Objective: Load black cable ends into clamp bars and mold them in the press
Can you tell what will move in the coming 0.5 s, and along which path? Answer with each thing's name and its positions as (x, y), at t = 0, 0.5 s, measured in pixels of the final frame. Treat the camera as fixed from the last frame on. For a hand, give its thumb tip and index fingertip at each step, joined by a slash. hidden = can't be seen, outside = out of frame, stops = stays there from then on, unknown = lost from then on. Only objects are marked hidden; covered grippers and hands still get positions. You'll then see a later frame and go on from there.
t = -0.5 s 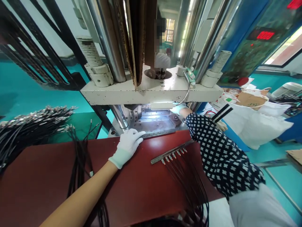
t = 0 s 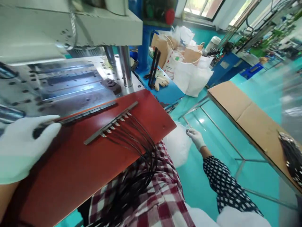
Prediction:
metal clamp bar: (111, 123) (116, 117)
right hand: (184, 129)/(187, 131) (200, 115)/(192, 119)

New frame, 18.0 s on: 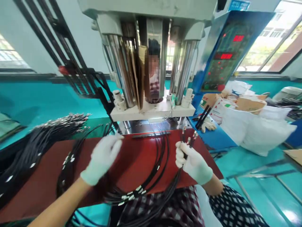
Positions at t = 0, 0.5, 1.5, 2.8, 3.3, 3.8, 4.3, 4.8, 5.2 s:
metal clamp bar: (151, 136) (151, 136) (155, 136) hidden (156, 143) (152, 143) (153, 144) (154, 142) (154, 141)
black cable bundle: (153, 211) (158, 198) (152, 201) (134, 211) (132, 212) (135, 205) (132, 206) (131, 204) (131, 202)
left hand: (123, 144)/(124, 141) (178, 164)/(175, 173) (155, 143)/(155, 144) unknown
right hand: (181, 141)/(177, 144) (171, 145)/(160, 145) (171, 141)/(167, 146) (151, 161)/(153, 166) (149, 163)/(151, 172) (157, 159)/(159, 160) (153, 157)/(155, 160) (150, 157)/(154, 165) (151, 159)/(153, 159)

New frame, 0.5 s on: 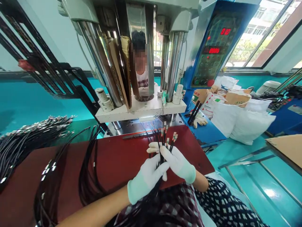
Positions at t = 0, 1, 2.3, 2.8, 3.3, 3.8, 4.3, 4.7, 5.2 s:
metal clamp bar: (142, 136) (146, 135) hidden (147, 143) (143, 143) (144, 145) (145, 143) (144, 142) (145, 144)
black cable bundle: (149, 202) (143, 206) (122, 220) (120, 221) (123, 214) (120, 215) (118, 213) (119, 211) (120, 210)
left hand: (169, 163)/(166, 172) (146, 143)/(146, 144) unknown
right hand: (160, 145)/(150, 145) (162, 141)/(158, 145) (142, 162)/(144, 168) (139, 165)/(142, 174) (148, 160)/(150, 161) (143, 159)/(146, 161) (141, 158)/(145, 167) (141, 161)/(144, 160) (144, 157)/(150, 167)

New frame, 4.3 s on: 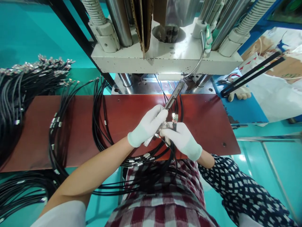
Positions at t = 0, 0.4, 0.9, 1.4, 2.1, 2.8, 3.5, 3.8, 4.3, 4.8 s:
metal clamp bar: (166, 110) (166, 109) (167, 113) (170, 113) (169, 112) (170, 116) (167, 117) (168, 118) (171, 117) (168, 118)
left hand: (169, 109)/(164, 120) (169, 108)/(162, 120) (171, 111)/(166, 124) (172, 114)/(168, 124) (171, 112)/(164, 123) (174, 117)/(166, 126) (172, 114)/(167, 125) (172, 115)/(169, 125) (174, 120)/(164, 126) (172, 116)/(166, 126)
right hand: (161, 129)/(166, 140) (163, 132)/(165, 131) (166, 129)/(173, 142) (166, 132)/(171, 143) (171, 130)/(167, 128) (168, 127)/(173, 136) (188, 117)/(176, 122) (173, 123)/(178, 130) (173, 123)/(176, 129) (184, 123)/(185, 125)

